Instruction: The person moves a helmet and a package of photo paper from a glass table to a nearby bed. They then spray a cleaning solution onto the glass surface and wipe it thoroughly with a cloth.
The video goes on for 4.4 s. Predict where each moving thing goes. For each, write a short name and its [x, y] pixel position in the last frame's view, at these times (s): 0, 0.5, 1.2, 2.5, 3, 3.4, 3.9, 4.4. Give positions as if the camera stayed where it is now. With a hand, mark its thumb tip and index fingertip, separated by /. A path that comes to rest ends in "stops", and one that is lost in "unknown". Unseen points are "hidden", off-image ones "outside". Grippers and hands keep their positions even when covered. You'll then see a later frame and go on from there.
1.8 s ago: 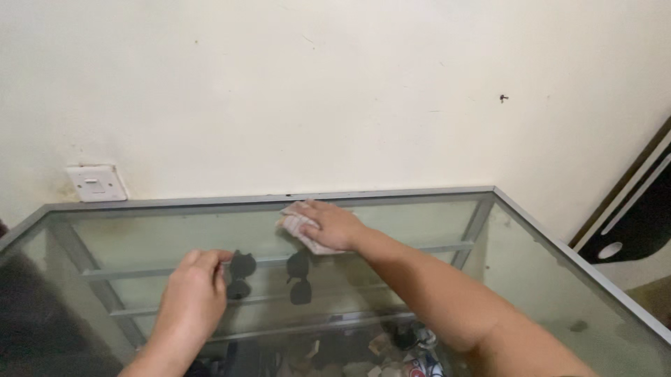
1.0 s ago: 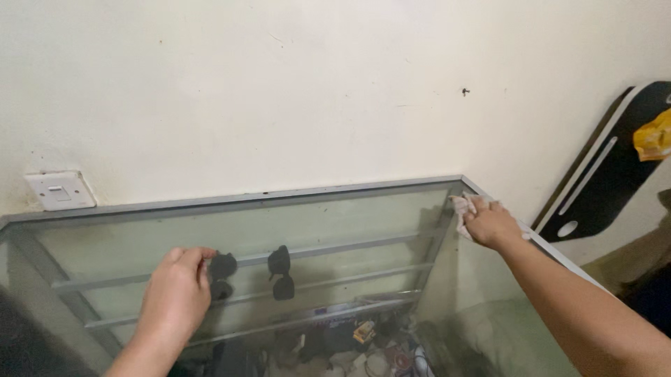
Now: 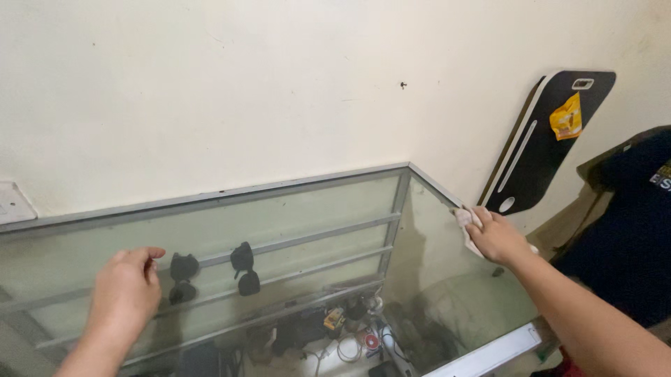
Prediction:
off-white checked cloth: [477, 230] [340, 265] [483, 311] outside outside outside outside outside
left hand: [150, 264]/[157, 254] [144, 261]/[151, 252] [168, 257]/[161, 261] outside outside outside outside outside
right hand: [466, 225]/[475, 206] [332, 267]/[329, 233] [467, 311]/[470, 273] outside outside outside outside outside

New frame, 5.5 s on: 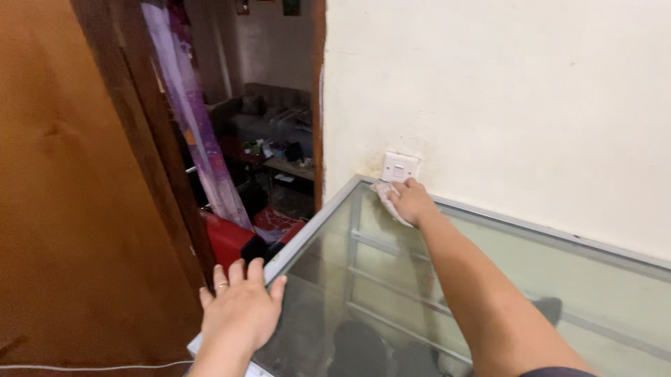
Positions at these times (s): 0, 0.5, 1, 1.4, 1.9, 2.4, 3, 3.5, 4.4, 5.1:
off-white checked cloth: [390, 201] [417, 219] [496, 267] [560, 269] [550, 366] outside outside outside outside outside
left hand: [280, 277]/[256, 260] [278, 275]/[254, 259] [276, 274]/[249, 265] [272, 274]/[246, 263] [275, 271]/[249, 258] [271, 264]/[250, 250] [481, 305]/[460, 266] [606, 348]/[580, 302] [596, 347]/[570, 312] [616, 356]/[586, 315]
right hand: [391, 193]/[394, 183] [410, 214]/[415, 206] [496, 266]/[489, 250] [558, 260]/[560, 246] [559, 374]/[527, 339] outside outside outside outside outside

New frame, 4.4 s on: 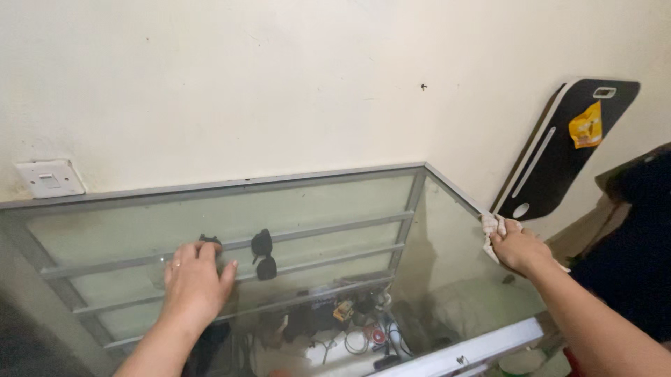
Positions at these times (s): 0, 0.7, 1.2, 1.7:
off-white checked cloth: [499, 236] [417, 185] [300, 190] [277, 201]
left hand: [233, 265]/[215, 248] [237, 265]/[217, 246] [231, 265]/[210, 245] [206, 270]/[186, 260]
right hand: [493, 233]/[508, 219] [411, 182]/[423, 169] [286, 184]/[304, 167] [276, 203]/[267, 183]

